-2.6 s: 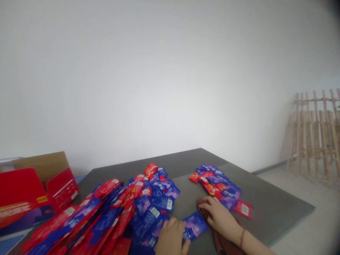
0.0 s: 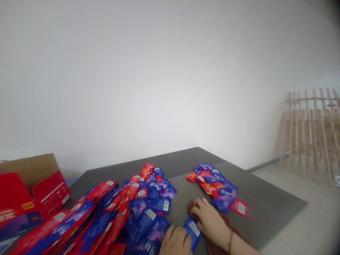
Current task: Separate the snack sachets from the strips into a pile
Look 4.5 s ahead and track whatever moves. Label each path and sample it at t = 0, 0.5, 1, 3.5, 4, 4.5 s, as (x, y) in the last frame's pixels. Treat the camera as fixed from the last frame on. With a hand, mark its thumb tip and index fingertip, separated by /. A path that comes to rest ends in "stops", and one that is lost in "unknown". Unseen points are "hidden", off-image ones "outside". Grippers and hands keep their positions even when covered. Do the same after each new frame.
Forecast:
brown cloth: (218, 237) (235, 237) (211, 236) (223, 236) (227, 229) (226, 242)
blue snack sachet: (191, 233) (162, 211) (165, 214) (168, 223) stops
blue snack sachet: (224, 203) (221, 195) (191, 212) (195, 221) (194, 224) (194, 226)
left hand: (196, 245)/(193, 240) (159, 221)/(173, 210) (164, 226)/(176, 215) unknown
right hand: (202, 221)/(193, 220) (220, 211)/(219, 202) (205, 243)/(199, 233) (184, 242)/(186, 244) (196, 225)/(193, 226) (205, 208)/(202, 207)

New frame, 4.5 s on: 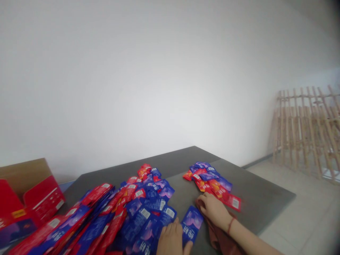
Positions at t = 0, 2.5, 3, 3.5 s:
brown cloth: (222, 237) (221, 235) (216, 223) hidden
blue snack sachet: (191, 224) hidden hidden (163, 208)
right hand: (202, 205)/(199, 205) (200, 211)/(196, 211) (197, 219)/(188, 215) unknown

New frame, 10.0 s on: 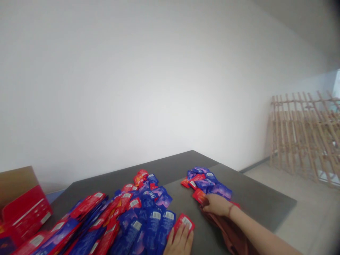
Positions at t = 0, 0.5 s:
brown cloth: (229, 232) (219, 247)
red snack sachet: (182, 229) (167, 215)
red snack sachet: (201, 198) (185, 230)
left hand: (186, 248)/(193, 234) (166, 239)/(176, 222)
right hand: (207, 209)/(206, 207) (202, 234)/(191, 229)

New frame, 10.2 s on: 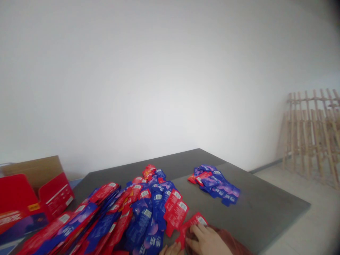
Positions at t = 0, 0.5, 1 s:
brown cloth: (226, 239) (222, 233) (233, 233)
right hand: (192, 245)/(187, 243) (185, 227)/(183, 230) (195, 242)/(193, 239)

